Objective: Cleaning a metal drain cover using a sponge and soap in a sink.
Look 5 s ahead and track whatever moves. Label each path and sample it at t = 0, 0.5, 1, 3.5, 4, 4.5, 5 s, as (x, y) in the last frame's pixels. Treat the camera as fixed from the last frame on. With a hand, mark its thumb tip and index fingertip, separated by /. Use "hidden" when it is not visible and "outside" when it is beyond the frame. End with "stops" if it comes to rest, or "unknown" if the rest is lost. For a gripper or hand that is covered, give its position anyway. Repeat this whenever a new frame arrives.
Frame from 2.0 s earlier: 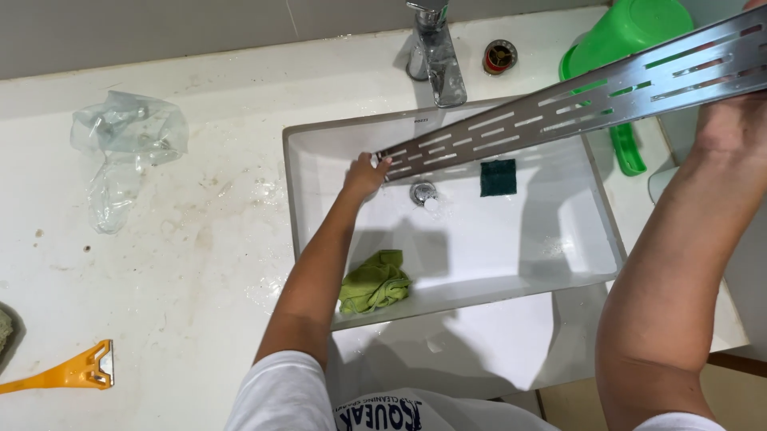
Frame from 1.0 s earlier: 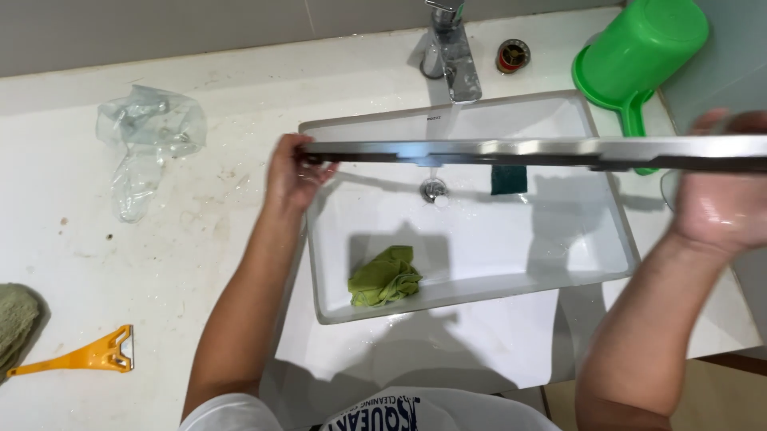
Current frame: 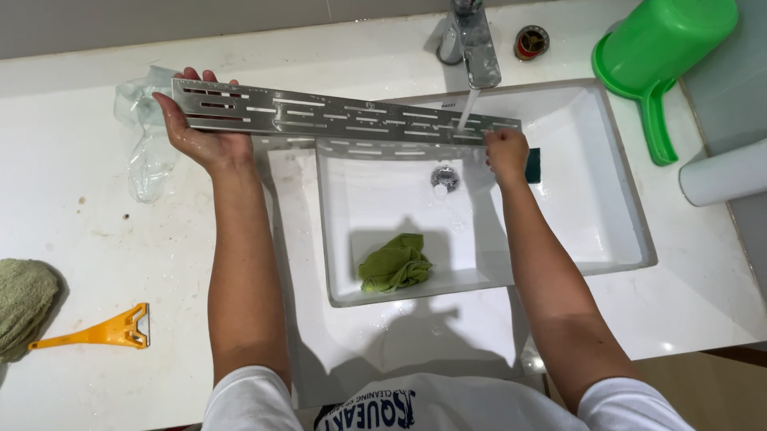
long slotted metal drain cover: (366, 120) (393, 126) (374, 128) (558, 64) (536, 71) (529, 69) (527, 69)
left hand: (152, 101)/(180, 82) (203, 97)/(227, 74) (136, 102)/(172, 84) (387, 146)/(387, 153) (440, 164)/(405, 118) (418, 150)/(410, 106) (408, 141)/(410, 89)
right hand: (486, 133)/(488, 147) (473, 103)/(468, 111) (509, 150)/(525, 139) unknown

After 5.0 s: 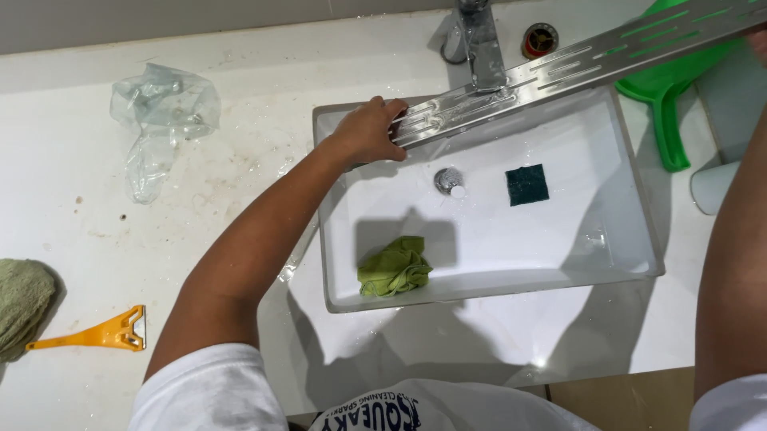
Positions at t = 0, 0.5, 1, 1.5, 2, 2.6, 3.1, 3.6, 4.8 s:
long slotted metal drain cover: (521, 87) (471, 103) (368, 121) (293, 115) (285, 130) (267, 156) (314, 170) (351, 173) (357, 172)
dark green scouring sponge: (526, 184) (526, 184) (526, 184) (526, 184) (526, 184) (526, 184) (526, 184) (516, 198) (472, 164)
left hand: (399, 160)/(402, 108) (328, 165)/(336, 111) (248, 163)/(255, 102) (170, 147)/(175, 65) (144, 156)/(156, 85) (147, 198)/(149, 129) (230, 206)/(235, 145) (276, 211)/(280, 158) (305, 214)/(284, 164)
right hand: (766, 15)/(733, 7) (698, 51)/(692, 54) (555, 105)/(552, 110) (487, 140)/(483, 143) (511, 150)/(510, 154) (530, 86)/(530, 78) (473, 74)/(475, 62) (511, 201)/(528, 180) (480, 171)/(478, 167)

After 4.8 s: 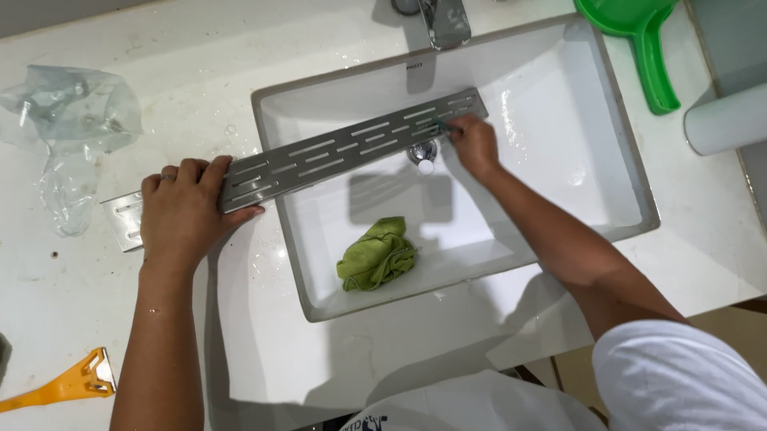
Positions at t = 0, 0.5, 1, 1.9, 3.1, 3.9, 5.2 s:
dark green scouring sponge: (445, 128) (456, 125) hidden hidden (471, 95) (468, 110) (261, 185)
left hand: (262, 216)/(225, 161) (262, 217)/(225, 163) (261, 216)/(225, 165) (259, 209)/(228, 163) (266, 214)/(225, 164) (269, 215)/(228, 165) (247, 220)/(195, 164)
right hand: (455, 134)/(452, 129) (458, 127)/(459, 115) (363, 170)/(386, 129) (294, 204)/(298, 156) (431, 106)/(460, 88) (432, 116)/(467, 102) (283, 212)/(280, 169)

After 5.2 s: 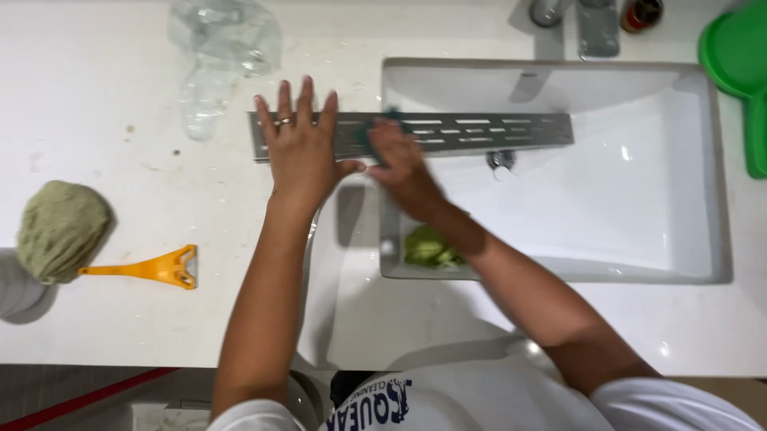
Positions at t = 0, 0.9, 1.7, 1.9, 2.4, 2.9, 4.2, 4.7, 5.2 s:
long slotted metal drain cover: (422, 133) (422, 126) (412, 132) (423, 135) (413, 141) (413, 141) (445, 157) (388, 165) (373, 167)
dark green scouring sponge: (382, 134) (337, 104) (342, 125) (330, 134) (564, 193) stops
left hand: (351, 165)/(327, 100) (200, 117)/(271, 100) (181, 125)/(265, 104) (218, 119)/(272, 106) (400, 124)/(401, 115) (514, 137)/(510, 126) (515, 177)/(533, 124) (483, 179)/(485, 130) (469, 165)/(469, 115)
right hand: (377, 168)/(384, 128) (314, 151)/(333, 104) (313, 178)/(323, 125) (335, 183)/(338, 126) (630, 29)/(659, 8) outside/(636, 3) unknown

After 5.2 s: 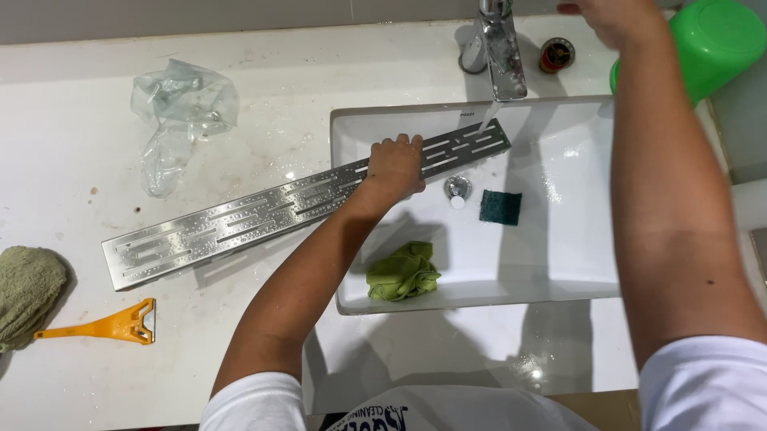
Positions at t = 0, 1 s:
long slotted metal drain cover: (326, 194) (342, 162)
left hand: (417, 187)/(412, 143) (438, 162)/(439, 111)

